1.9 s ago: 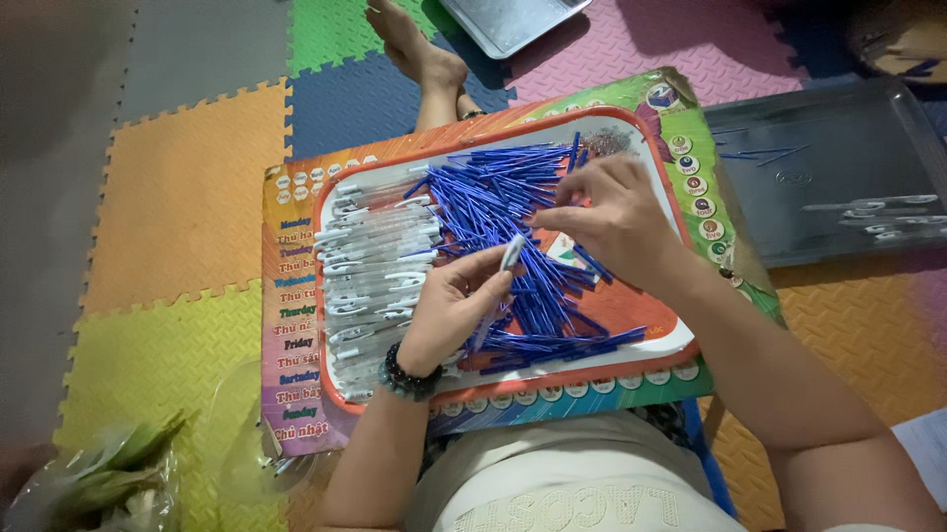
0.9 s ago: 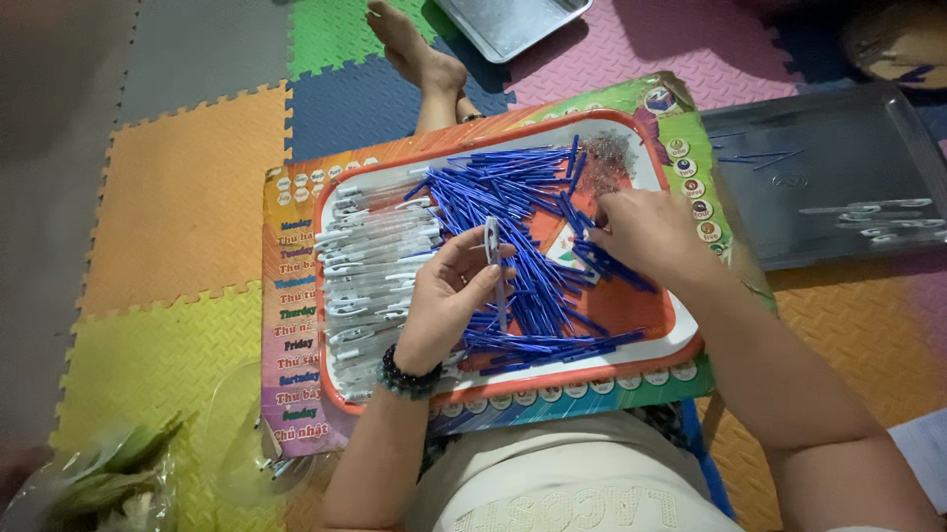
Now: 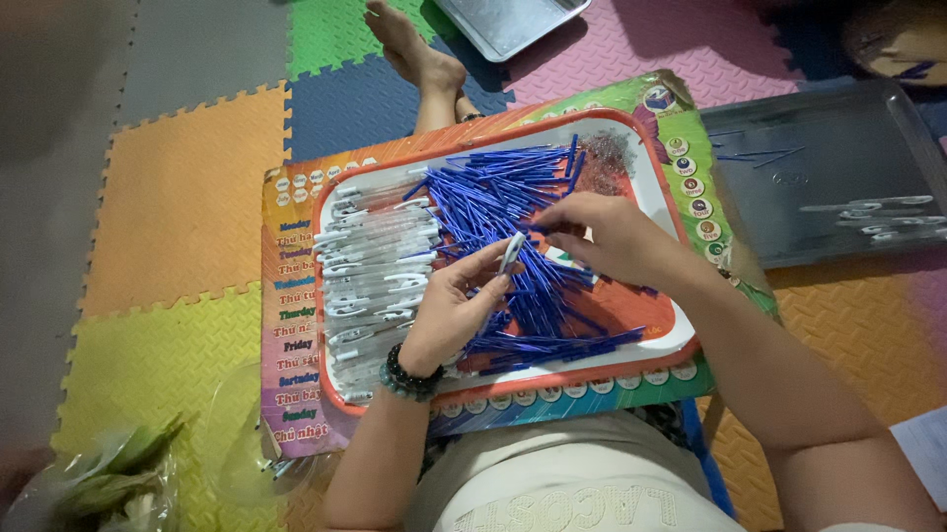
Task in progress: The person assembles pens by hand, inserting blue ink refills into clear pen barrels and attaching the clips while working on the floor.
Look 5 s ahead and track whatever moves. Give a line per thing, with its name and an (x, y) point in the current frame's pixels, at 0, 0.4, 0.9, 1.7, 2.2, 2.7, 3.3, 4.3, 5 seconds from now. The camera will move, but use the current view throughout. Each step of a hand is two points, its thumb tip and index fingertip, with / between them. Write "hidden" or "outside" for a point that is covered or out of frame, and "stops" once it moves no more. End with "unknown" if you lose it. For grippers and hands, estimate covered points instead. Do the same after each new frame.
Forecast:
clear pen barrel with white clip: (500, 278) (504, 282) (504, 278) (505, 275) (511, 269) (513, 273) (465, 257) hidden hidden
left hand: (510, 279)/(514, 236) (511, 284)/(517, 244) (512, 281)/(517, 245) (514, 276)/(518, 248) (511, 286)/(515, 265) (512, 286)/(518, 267) (466, 273)/(467, 252) (328, 320)/(325, 306) (360, 305)/(345, 290)
right hand: (549, 239)/(536, 222) (551, 209)/(551, 184) (554, 208)/(550, 189) (541, 227)/(536, 229) (547, 217)/(545, 225) (548, 224)/(544, 222) (541, 224)/(544, 215) (552, 234)/(541, 201) (611, 224)/(614, 214)

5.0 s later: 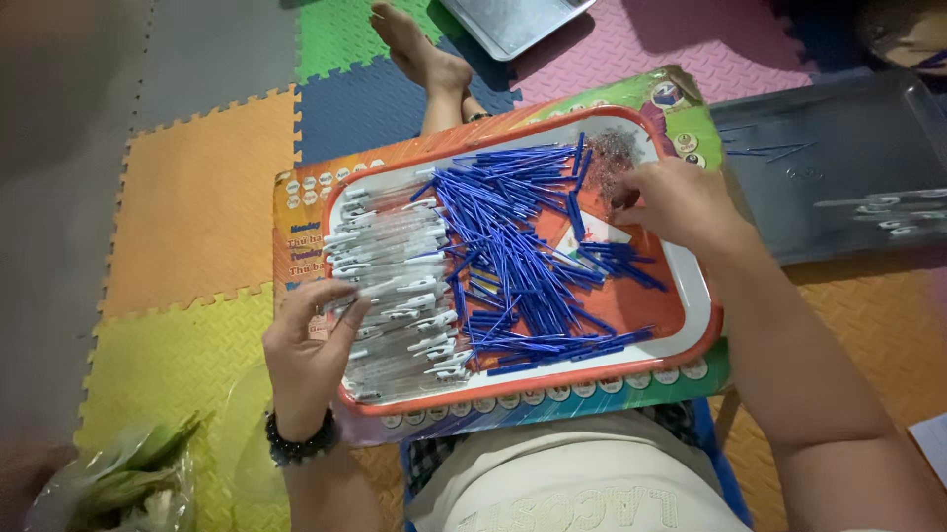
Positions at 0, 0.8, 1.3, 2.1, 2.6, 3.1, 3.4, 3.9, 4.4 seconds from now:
clear pen barrel with white clip: (352, 300) (510, 275) (513, 279) (511, 279) (521, 289) (520, 285) (514, 276) (513, 279) (523, 286)
thin blue ink refill: hidden hidden hidden (544, 205) (576, 185) hidden hidden hidden hidden
left hand: (369, 304)/(354, 289) (521, 267)/(520, 232) (524, 275)/(529, 240) (518, 278)/(518, 231) (527, 289)/(532, 242) (525, 284)/(529, 240) (519, 276)/(514, 223) (520, 273)/(514, 234) (530, 286)/(534, 245)
right hand: (619, 221)/(622, 211) (550, 212)/(547, 203) (543, 227)/(545, 224) (551, 227)/(543, 196) (593, 170)/(620, 130) (565, 209)/(567, 190) (569, 229)/(574, 200) (580, 228)/(570, 193) (555, 220)/(561, 185)

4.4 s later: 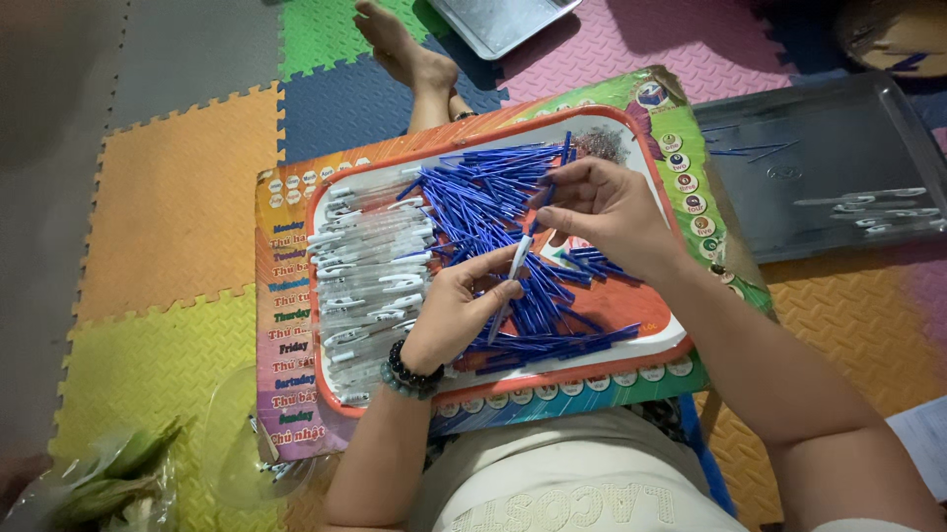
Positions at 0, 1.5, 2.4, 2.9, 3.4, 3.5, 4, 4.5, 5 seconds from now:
clear pen barrel with white clip: (509, 285) (506, 283) (514, 267) (516, 268) (292, 268) (207, 305) hidden hidden hidden
short blue pen plunger: (542, 210) (531, 235) (545, 220) (549, 222) (250, 255) (184, 263) hidden hidden hidden
left hand: (516, 285)/(520, 243) (514, 283)/(521, 252) (514, 279)/(520, 257) (514, 281)/(519, 257) (315, 296)/(297, 270) (232, 331)/(214, 313) (221, 422)/(200, 416) (352, 346)/(370, 313) (367, 286)/(369, 270)
right hand: (541, 218)/(546, 183) (534, 227)/(538, 221) (547, 203)/(550, 226) (544, 202)/(565, 237) (551, 203)/(557, 204) (551, 220)/(555, 224) (547, 230)/(538, 223) (605, 190)/(603, 187) (593, 203)/(609, 194)

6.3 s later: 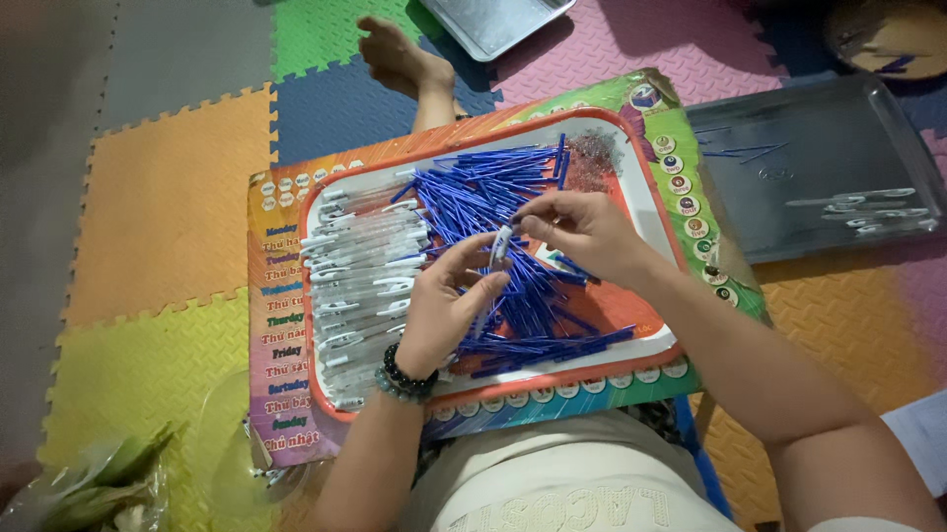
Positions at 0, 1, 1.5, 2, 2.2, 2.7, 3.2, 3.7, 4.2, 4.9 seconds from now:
clear pen barrel with white clip: (491, 275) (500, 290) (492, 278) (495, 286) (496, 284) (496, 274) (486, 265) (491, 267) (503, 245) (503, 247)
short blue pen plunger: hidden hidden hidden (543, 205) (539, 205) (532, 218) (527, 226) (526, 225) (547, 199) (545, 204)
right hand: (520, 221)/(517, 215) (536, 232)/(524, 217) (556, 229)/(550, 199) (551, 200)/(550, 170) (545, 205)/(553, 153) (540, 212)/(543, 197) (536, 212)/(541, 209) (529, 222)/(531, 213) (560, 187)/(553, 187) (547, 199)/(544, 205)

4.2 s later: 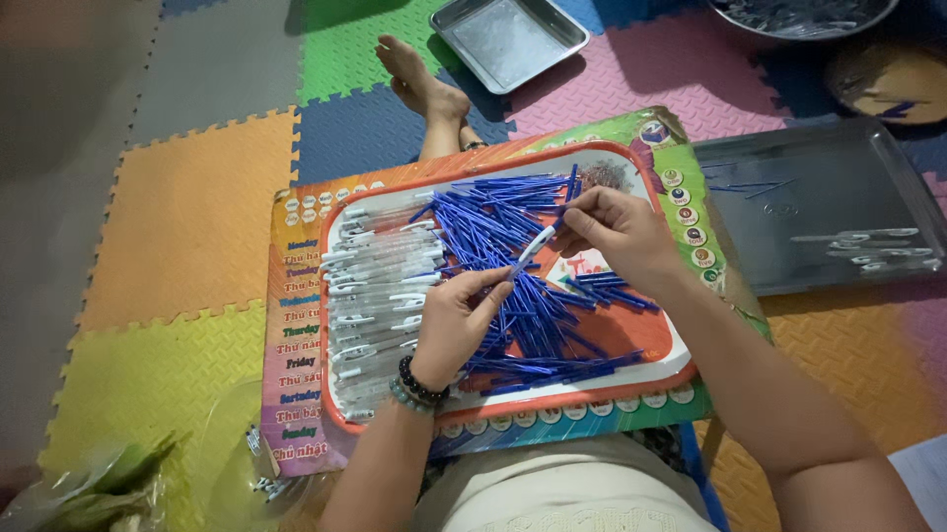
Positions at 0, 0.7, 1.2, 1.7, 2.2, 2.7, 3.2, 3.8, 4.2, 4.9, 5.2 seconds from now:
clear pen barrel with white clip: (516, 265) (516, 267) (517, 273) (523, 273) (519, 269) (231, 302) (247, 442) (212, 431) hidden hidden hidden
short blue pen plunger: (559, 223) (558, 227) (558, 229) (561, 230) (564, 231) (212, 256) (207, 340) (202, 401) hidden hidden hidden
left hand: (510, 285)/(512, 270) (507, 283)/(512, 270) (509, 285)/(516, 270) (516, 289)/(520, 274) (512, 288)/(517, 273) (256, 330)/(242, 317) (250, 456)/(250, 460) (220, 451)/(221, 452) (220, 436)/(194, 433) (387, 323)/(397, 308) (388, 314)/(396, 307)
right hand: (572, 212)/(565, 213) (559, 223)/(556, 228) (561, 230)/(559, 229) (563, 215)/(565, 240) (570, 205)/(570, 244) (598, 209)/(605, 208) (588, 223)/(595, 222) (584, 215)/(586, 202) (582, 217)/(586, 212) (578, 215)/(583, 203) (574, 216)/(579, 204)

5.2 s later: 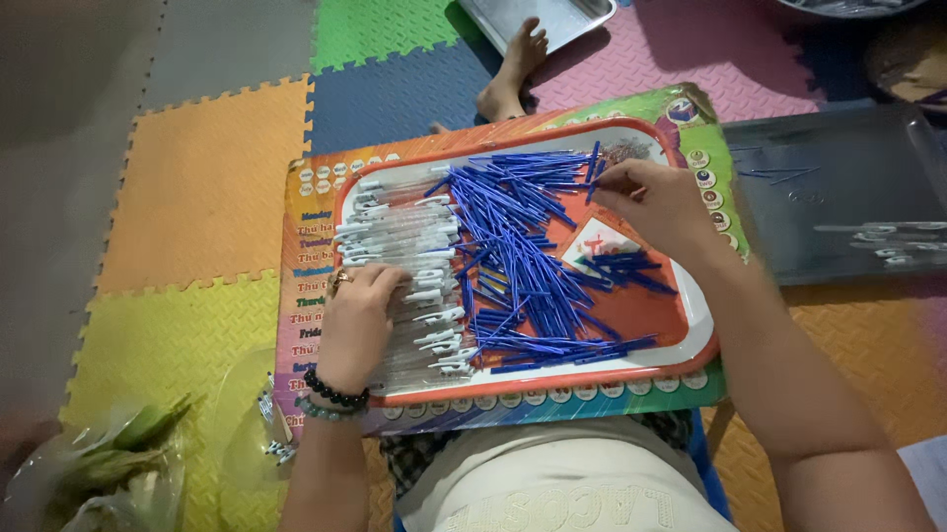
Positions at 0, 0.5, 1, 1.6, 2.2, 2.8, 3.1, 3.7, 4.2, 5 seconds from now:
clear pen barrel with white clip: hidden (512, 274) (518, 271) (495, 265) (522, 289) stops
thin blue ink refill: hidden hidden hidden (532, 239) (584, 195) (553, 235) hidden hidden hidden hidden
left hand: (401, 288)/(409, 281) (509, 279)/(525, 255) (517, 273)/(530, 252) (494, 265)/(498, 235) (525, 292)/(533, 260) stops
right hand: (595, 194)/(601, 182) (570, 216)/(580, 204) (552, 242)/(554, 226) (553, 261)/(541, 235) (602, 187)/(621, 142) (569, 228)/(554, 213) (591, 266)/(597, 256) (572, 236)/(558, 205) (578, 225)/(578, 177) (587, 201)/(583, 188)

